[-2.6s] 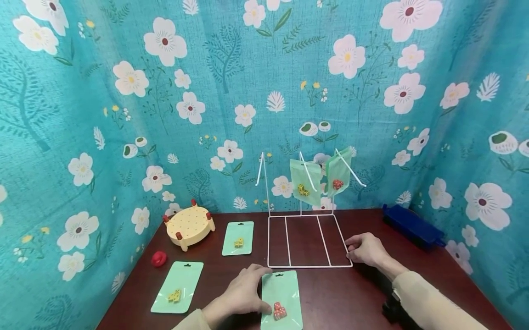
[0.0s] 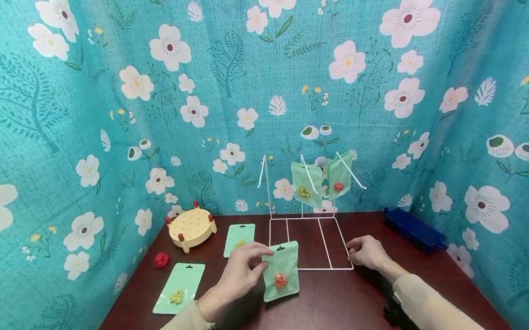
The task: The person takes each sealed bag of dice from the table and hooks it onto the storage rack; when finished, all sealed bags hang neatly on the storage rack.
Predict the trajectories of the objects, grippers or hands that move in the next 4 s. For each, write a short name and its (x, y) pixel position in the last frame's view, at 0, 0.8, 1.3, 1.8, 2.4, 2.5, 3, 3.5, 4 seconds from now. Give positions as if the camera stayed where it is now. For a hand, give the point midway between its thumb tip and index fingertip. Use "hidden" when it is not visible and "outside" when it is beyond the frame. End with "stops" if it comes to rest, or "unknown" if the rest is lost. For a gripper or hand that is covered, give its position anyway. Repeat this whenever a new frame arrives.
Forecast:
green bag of red dice: (281, 271) (298, 235) (309, 225) (314, 220) (318, 216) (318, 216) (315, 211) (314, 202) (313, 195)
left hand: (276, 261) (289, 223) (301, 211) (306, 204) (310, 201) (310, 201) (305, 196) (303, 186) (301, 181)

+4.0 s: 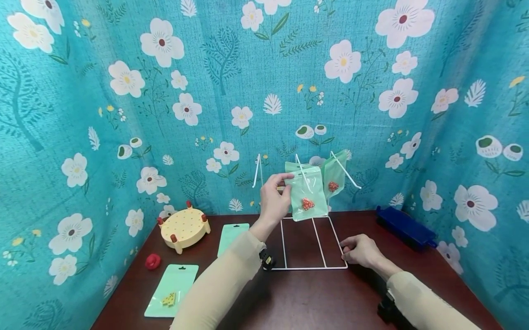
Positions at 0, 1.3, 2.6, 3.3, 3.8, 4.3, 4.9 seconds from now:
green bag of red dice: (308, 194) (301, 186) stops
green bag of yellow dice: (172, 291) (172, 291) (176, 289) (172, 290) (176, 285) (180, 275) (190, 263)
left hand: (297, 181) (271, 221) (176, 281) (167, 278) (170, 273) (174, 263) (185, 251)

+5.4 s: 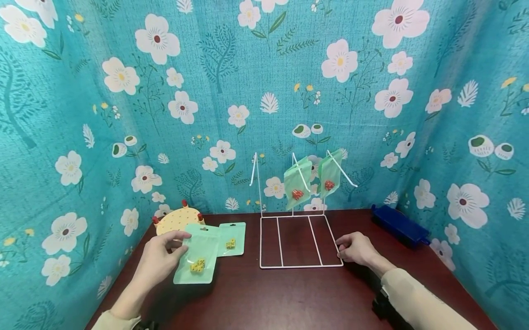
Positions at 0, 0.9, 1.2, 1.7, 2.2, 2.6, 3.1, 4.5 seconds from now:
green bag of yellow dice: (198, 254) (215, 241) (220, 235) (232, 228) (242, 220) (250, 213) (251, 209) (255, 188)
left hand: (193, 243) (208, 229) (213, 225) (223, 219) (232, 211) (238, 205) (241, 201) (246, 180)

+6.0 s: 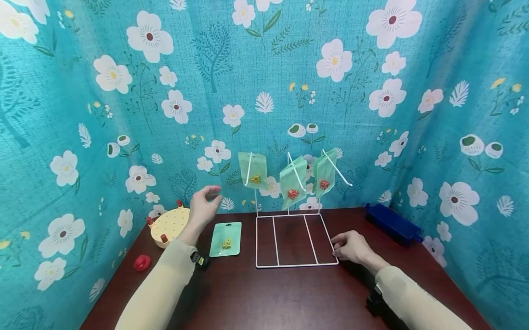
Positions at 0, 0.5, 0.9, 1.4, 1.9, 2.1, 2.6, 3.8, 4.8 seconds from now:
green bag of yellow dice: (226, 239) (226, 239) (225, 239) (224, 239) (226, 239) (226, 239) (225, 240) (230, 228) (231, 218)
left hand: (225, 193) (227, 231) (231, 237) (223, 234) (221, 233) (222, 232) (223, 231) (226, 220) (235, 207)

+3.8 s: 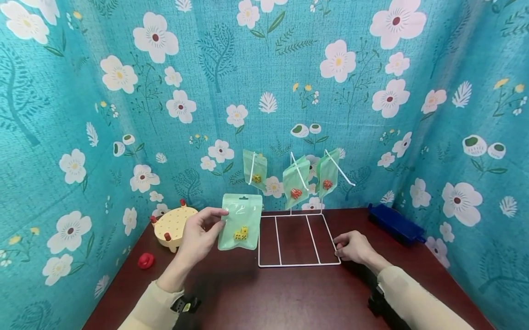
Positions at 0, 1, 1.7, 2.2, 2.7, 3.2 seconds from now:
green bag of yellow dice: (241, 222) (251, 208) (251, 205) (251, 198) (250, 189) hidden
left hand: (230, 218) (239, 205) (240, 202) (241, 195) (242, 186) unknown

